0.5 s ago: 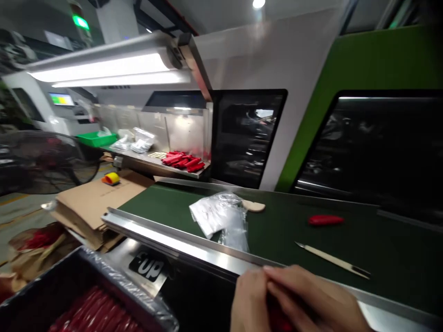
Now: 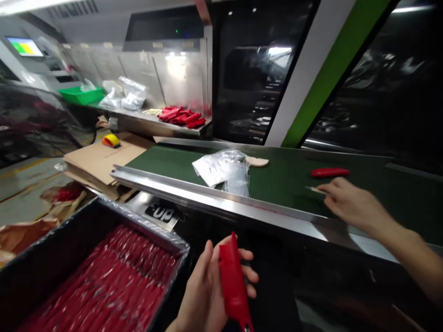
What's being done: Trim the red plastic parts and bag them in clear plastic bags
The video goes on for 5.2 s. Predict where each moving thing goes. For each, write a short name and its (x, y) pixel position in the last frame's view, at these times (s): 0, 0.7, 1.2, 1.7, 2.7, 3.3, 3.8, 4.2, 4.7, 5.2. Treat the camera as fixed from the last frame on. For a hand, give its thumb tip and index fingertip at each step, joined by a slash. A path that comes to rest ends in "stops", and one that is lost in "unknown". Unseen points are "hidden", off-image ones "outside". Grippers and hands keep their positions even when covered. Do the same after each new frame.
red plastic handle part: (234, 281) (255, 283) (252, 286) (261, 308) (257, 306) (245, 291) (243, 283) (255, 288) (256, 293) (257, 290)
cream-handled trimming knife: (324, 192) outside outside (304, 294) (305, 301) outside (299, 311) (294, 284) (299, 276) (286, 287)
left hand: (213, 241)/(242, 242) (237, 258)/(244, 254) (239, 264)/(238, 250) (250, 282)/(259, 275) (248, 284)/(258, 279) (238, 265)/(245, 261) (238, 259)/(240, 253) (265, 296)/(253, 274) (268, 303)/(254, 288) (254, 292)/(258, 277)
right hand: (327, 197)/(318, 193) (276, 329)/(270, 320) outside/(273, 313) (297, 298)/(275, 277) (294, 302)/(268, 282) outside/(254, 323) (298, 315)/(272, 296) (289, 293)/(265, 268) (295, 278)/(274, 257) (285, 294)/(265, 274)

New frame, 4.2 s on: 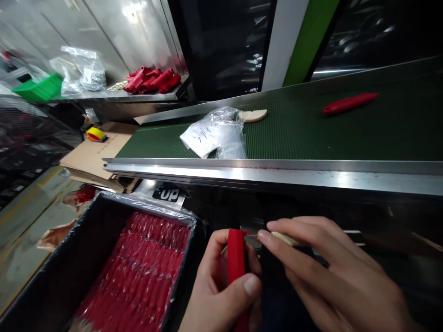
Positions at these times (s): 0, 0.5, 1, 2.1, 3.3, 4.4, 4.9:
red plastic handle part: (237, 277) (241, 280) (238, 279) (245, 283) (232, 261) hidden hidden
red plastic handle part: (350, 103) (350, 103) (350, 103) (350, 103) (350, 103) (350, 103) (373, 55)
cream-handled trimming knife: (301, 242) (308, 232) (294, 246) (296, 242) (295, 245) hidden hidden
left hand: (259, 274)/(246, 247) (263, 282)/(250, 261) (244, 272)/(253, 249) (238, 267)/(261, 265) (223, 223)/(239, 218) (349, 115)/(334, 98) (383, 91)/(361, 39)
right hand: (293, 258)/(259, 239) (300, 240)/(271, 224) (287, 261)/(260, 246) (296, 266)/(264, 252) (301, 259)/(283, 245) unknown

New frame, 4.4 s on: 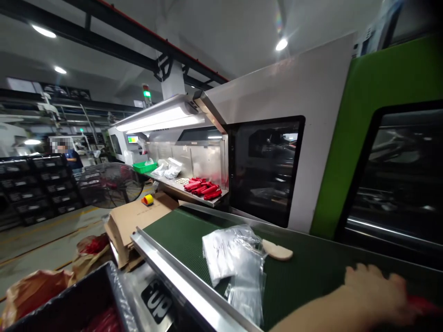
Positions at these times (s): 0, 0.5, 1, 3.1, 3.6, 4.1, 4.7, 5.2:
red plastic handle part: (414, 304) (403, 286) outside outside outside hidden hidden hidden
left hand: outside/(396, 282) outside/(384, 256) outside outside unknown

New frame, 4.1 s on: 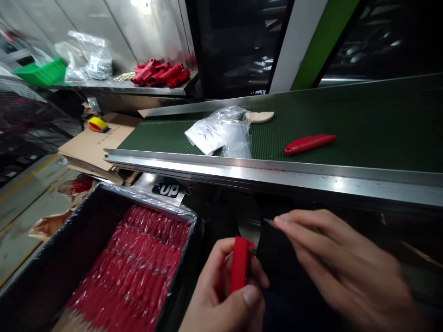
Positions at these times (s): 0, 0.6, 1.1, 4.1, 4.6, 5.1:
red plastic handle part: (239, 279) (241, 277) (242, 278) hidden (231, 227) (241, 224)
cream-handled trimming knife: (305, 232) (295, 252) (297, 252) hidden hidden (291, 264)
left hand: (263, 291)/(253, 257) (251, 284)/(254, 251) (253, 284)/(256, 252) unknown
right hand: (301, 241)/(277, 223) (293, 264)/(264, 251) (289, 266)/(263, 251) unknown

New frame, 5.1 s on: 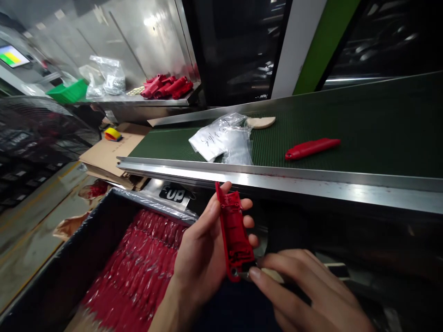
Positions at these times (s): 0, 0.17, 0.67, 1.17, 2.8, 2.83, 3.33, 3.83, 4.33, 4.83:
red plastic handle part: (235, 231) (235, 230) (227, 227) (213, 224) (205, 227) (204, 230) (197, 229) (206, 230) (210, 230) (226, 232)
cream-handled trimming knife: (282, 275) (282, 273) (288, 261) (294, 249) (356, 156) (361, 155) (367, 164) stops
small clear plastic bag: hidden hidden hidden hidden hidden hidden (232, 154) (234, 148) (227, 210) (241, 224)
left hand: (218, 201)/(230, 186) (220, 202)/(231, 186) (214, 199)/(227, 185) (199, 198)/(213, 187) (197, 199)/(201, 193) (197, 201)/(201, 194) (175, 217)/(233, 219) unknown

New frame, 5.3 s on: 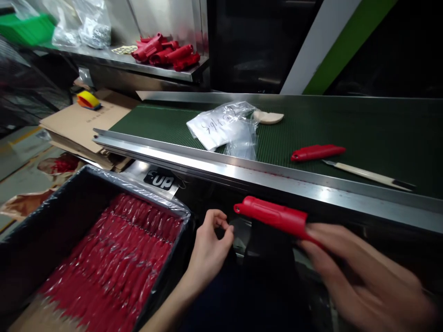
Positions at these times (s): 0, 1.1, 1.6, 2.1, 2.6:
red plastic handle part: (273, 217) (249, 250) (234, 236) (240, 236) (245, 236)
small clear plastic bag: (240, 235) (239, 243) (224, 236) (201, 261) (184, 268)
left hand: (230, 226)/(227, 218) (235, 232)/(236, 236) (229, 242)/(236, 245) (205, 242)/(210, 249) (192, 240)/(197, 248)
right hand: (309, 253)/(302, 241) (273, 279)/(259, 270) (258, 263)/(248, 255) unknown

